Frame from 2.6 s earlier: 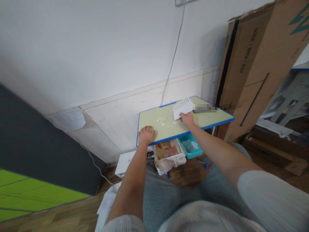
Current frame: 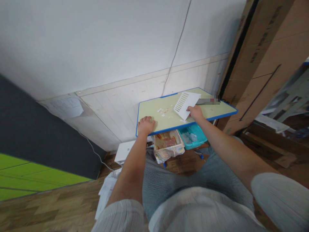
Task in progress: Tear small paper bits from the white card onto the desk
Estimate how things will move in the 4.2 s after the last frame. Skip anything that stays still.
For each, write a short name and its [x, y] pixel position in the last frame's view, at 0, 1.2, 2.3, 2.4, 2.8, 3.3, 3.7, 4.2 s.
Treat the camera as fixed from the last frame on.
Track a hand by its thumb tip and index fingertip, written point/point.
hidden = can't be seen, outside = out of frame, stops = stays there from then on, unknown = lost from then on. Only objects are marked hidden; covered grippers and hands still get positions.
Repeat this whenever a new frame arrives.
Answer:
white slotted card: [186, 104] [185, 105] [183, 106] [185, 105] [187, 101] [173, 104] [171, 97] [167, 100]
left hand: [153, 121]/[151, 118] [152, 121]/[151, 118] [152, 121]/[151, 118] [152, 121]/[151, 118] [152, 122]/[151, 119] [149, 112]/[149, 110] [150, 108]/[150, 105] [151, 109]/[152, 106]
right hand: [186, 109]/[186, 109] [187, 110]/[189, 110] [186, 110]/[188, 110] [187, 110]/[188, 110] [185, 109]/[186, 109] [175, 111]/[176, 112] [167, 107]/[173, 110] [162, 112]/[167, 113]

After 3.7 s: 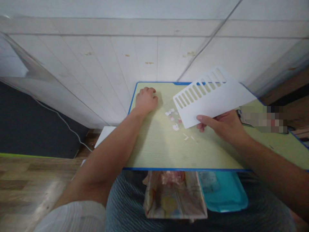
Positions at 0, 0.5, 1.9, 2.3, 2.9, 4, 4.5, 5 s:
white slotted card: [210, 99] [196, 102] [217, 123] [223, 134] [230, 146] hidden [243, 127] [223, 126]
left hand: [153, 97]/[155, 91] [155, 97]/[157, 93] [158, 96]/[160, 93] [161, 98]/[162, 91] [167, 97]/[163, 92] [167, 95]/[162, 92] [163, 95]/[160, 92] [157, 96]/[159, 93]
right hand: [192, 117]/[200, 124] [179, 123]/[188, 128] [201, 145]/[209, 155] unknown

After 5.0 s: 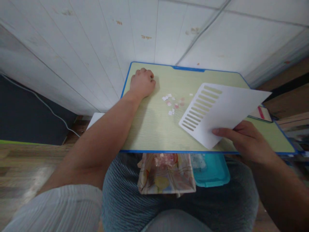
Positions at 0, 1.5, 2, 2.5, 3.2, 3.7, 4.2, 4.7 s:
white slotted card: [217, 112] [200, 103] hidden hidden [215, 118] [238, 134] [229, 112] [198, 105]
small white paper scrap: [170, 113] [169, 121] hidden hidden [197, 144] [207, 159] hidden hidden
left hand: [152, 81]/[154, 78] [153, 83]/[155, 79] [152, 82]/[156, 77] [153, 81]/[155, 78] [152, 83]/[153, 81] [133, 102]/[133, 94] [138, 114]/[139, 106] [140, 115]/[140, 107]
right hand: [208, 131]/[209, 132] [195, 120]/[202, 124] unknown

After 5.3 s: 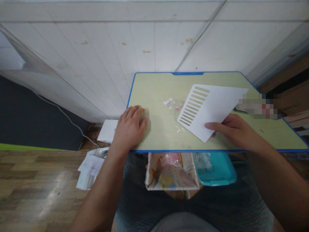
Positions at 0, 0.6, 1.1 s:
white slotted card: [207, 109] [221, 118] [209, 113]
right hand: [200, 126]/[208, 131] [217, 132]/[219, 131] [207, 128]/[210, 130]

